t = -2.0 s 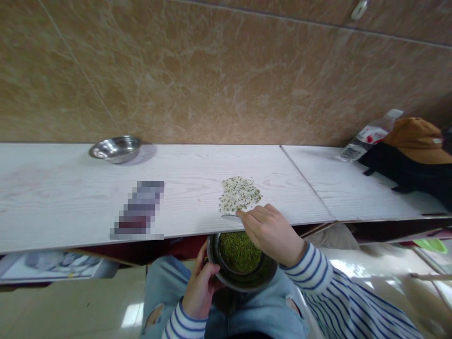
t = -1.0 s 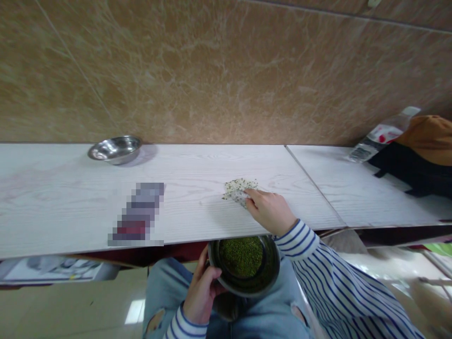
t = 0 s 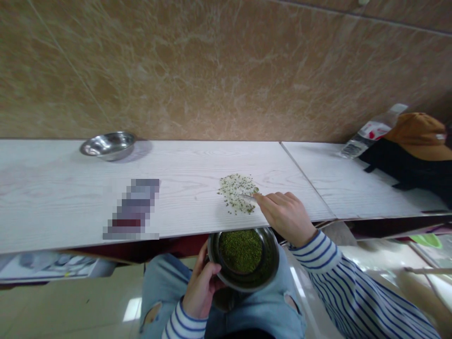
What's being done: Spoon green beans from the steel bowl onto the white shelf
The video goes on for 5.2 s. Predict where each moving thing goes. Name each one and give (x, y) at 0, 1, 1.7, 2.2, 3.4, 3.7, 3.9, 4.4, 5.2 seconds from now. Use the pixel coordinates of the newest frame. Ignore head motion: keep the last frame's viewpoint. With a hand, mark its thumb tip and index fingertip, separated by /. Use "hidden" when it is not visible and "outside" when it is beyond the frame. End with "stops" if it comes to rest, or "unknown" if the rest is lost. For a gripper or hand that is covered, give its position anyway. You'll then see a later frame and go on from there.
steel bowl of green mung beans: (243, 257) (247, 258) (252, 258) stops
clear plastic spoon: (249, 197) (263, 206) (266, 216) (266, 217) (263, 221) (263, 223) (265, 223) (263, 226) (264, 221)
left hand: (219, 264)/(212, 239) (224, 264)/(215, 239) (228, 266)/(219, 239) stops
right hand: (262, 205)/(254, 198) (278, 216)/(269, 206) (282, 227)/(273, 216) (283, 228)/(274, 217) (279, 230)/(270, 220) (281, 233)/(271, 223) (282, 233)/(273, 223) (282, 236)/(272, 227) (282, 230)/(273, 221)

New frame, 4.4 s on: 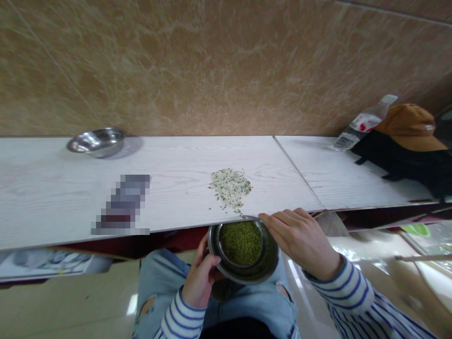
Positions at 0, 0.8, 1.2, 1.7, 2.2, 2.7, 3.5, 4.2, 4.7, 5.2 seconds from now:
clear plastic spoon: (252, 218) (253, 213) (248, 209) (251, 217) (245, 205) (253, 194) (259, 204) (255, 209) (253, 210) (246, 210)
right hand: (270, 227)/(261, 218) (270, 221)/(261, 213) (264, 217)/(256, 208) (266, 225)/(258, 218) (259, 210)/(252, 204) (265, 200)/(258, 193) (273, 213)/(265, 204) (270, 216)/(262, 208) (269, 217)/(261, 210) (261, 216)/(253, 209)

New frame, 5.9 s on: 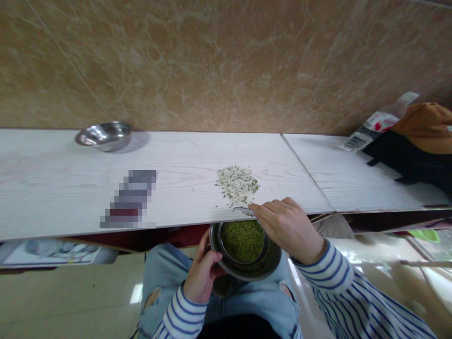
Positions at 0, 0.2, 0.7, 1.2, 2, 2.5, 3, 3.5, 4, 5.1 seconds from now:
steel bowl of green mung beans: (246, 247) (244, 246) (244, 246) (239, 246) (238, 246) (237, 245) (236, 245) (228, 249) (222, 255) (235, 250)
clear plastic spoon: (244, 209) (241, 209) (244, 212) (241, 203) (237, 205) (238, 201) (235, 202) (220, 206) (231, 225) (264, 217)
left hand: (221, 253)/(213, 227) (220, 253)/(212, 227) (220, 252)/(213, 228) (215, 252)/(208, 228) (213, 252)/(206, 228) (211, 252)/(206, 228) (211, 251)/(206, 228) (202, 255)/(196, 230) (198, 269)/(191, 241) (211, 260)/(204, 235)
right hand: (259, 215)/(251, 209) (255, 214)/(247, 209) (259, 220)/(250, 212) (254, 210)/(248, 203) (251, 213)/(245, 205) (252, 209)/(246, 201) (249, 209)/(242, 202) (235, 209)/(227, 204) (246, 231)/(237, 223) (280, 229)/(272, 215)

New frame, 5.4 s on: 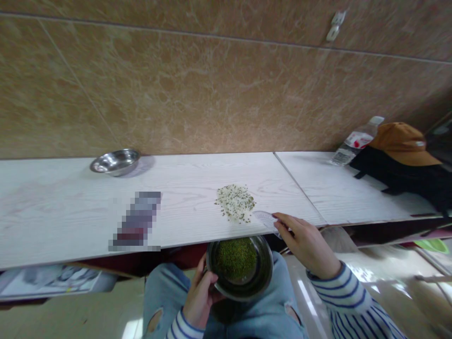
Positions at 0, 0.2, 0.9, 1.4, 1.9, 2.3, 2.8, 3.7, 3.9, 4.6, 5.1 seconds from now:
clear plastic spoon: (266, 217) (265, 202) (251, 180) (245, 187) (240, 189) (238, 190) (232, 196) (237, 203) (234, 210) (230, 197) (256, 186)
left hand: (216, 274)/(208, 252) (215, 273)/(207, 252) (209, 263)/(201, 246) (220, 268)/(209, 250) (208, 276)/(203, 252) (212, 266)/(206, 246) (214, 267)/(208, 248) (213, 268)/(208, 247) (215, 269)/(210, 248) (213, 265)/(207, 247) (217, 265)/(210, 245)
right hand: (278, 225)/(272, 216) (276, 207)/(271, 202) (257, 180)/(255, 179) (253, 187)/(249, 186) (248, 191)/(245, 189) (245, 193)/(243, 191) (240, 198)/(238, 195) (245, 205)/(242, 201) (243, 210)/(239, 207) (238, 195)/(236, 193) (264, 189)/(262, 185)

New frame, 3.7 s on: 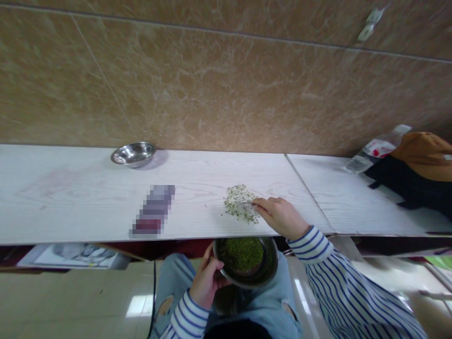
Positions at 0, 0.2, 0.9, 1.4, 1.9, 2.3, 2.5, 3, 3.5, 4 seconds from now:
steel bowl of green mung beans: (245, 261) (247, 261) (245, 259) (247, 260) (250, 260) stops
clear plastic spoon: (247, 204) (244, 210) (241, 197) (266, 189) (268, 196) (265, 203) (262, 204) (256, 222) (248, 204) (261, 193)
left hand: (221, 262)/(216, 242) (223, 263)/(218, 243) (221, 259)/(216, 242) (224, 260)/(218, 241) (227, 259)/(222, 241) stops
right hand: (256, 207)/(252, 203) (253, 212)/(249, 208) (249, 197)/(246, 194) (275, 192)/(273, 188) (276, 202)/(274, 197) (273, 209)/(271, 205) (269, 211)/(267, 205) (268, 224)/(261, 220) (256, 203)/(252, 201) (270, 195)/(267, 192)

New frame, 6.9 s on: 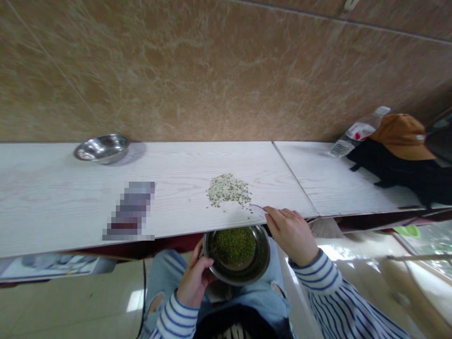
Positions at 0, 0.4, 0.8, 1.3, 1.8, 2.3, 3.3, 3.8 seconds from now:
steel bowl of green mung beans: (237, 253) (235, 253) (236, 253) (235, 253) (235, 253) (235, 253) (233, 259) (223, 258)
clear plastic spoon: (258, 208) (253, 205) (253, 207) (251, 208) (248, 208) (244, 208) (244, 226) (251, 214)
left hand: (213, 259)/(207, 237) (211, 258)/(205, 237) (211, 258)/(206, 237) (211, 259)/(205, 237) (210, 260)/(204, 237) (210, 260)/(205, 237) (207, 269)/(203, 243) (199, 269)/(192, 246)
right hand: (268, 216)/(264, 210) (264, 213)/(259, 207) (264, 213)/(260, 208) (263, 214)/(258, 209) (261, 213)/(255, 208) (256, 211)/(250, 207) (259, 233)/(252, 227) (264, 224)/(260, 216)

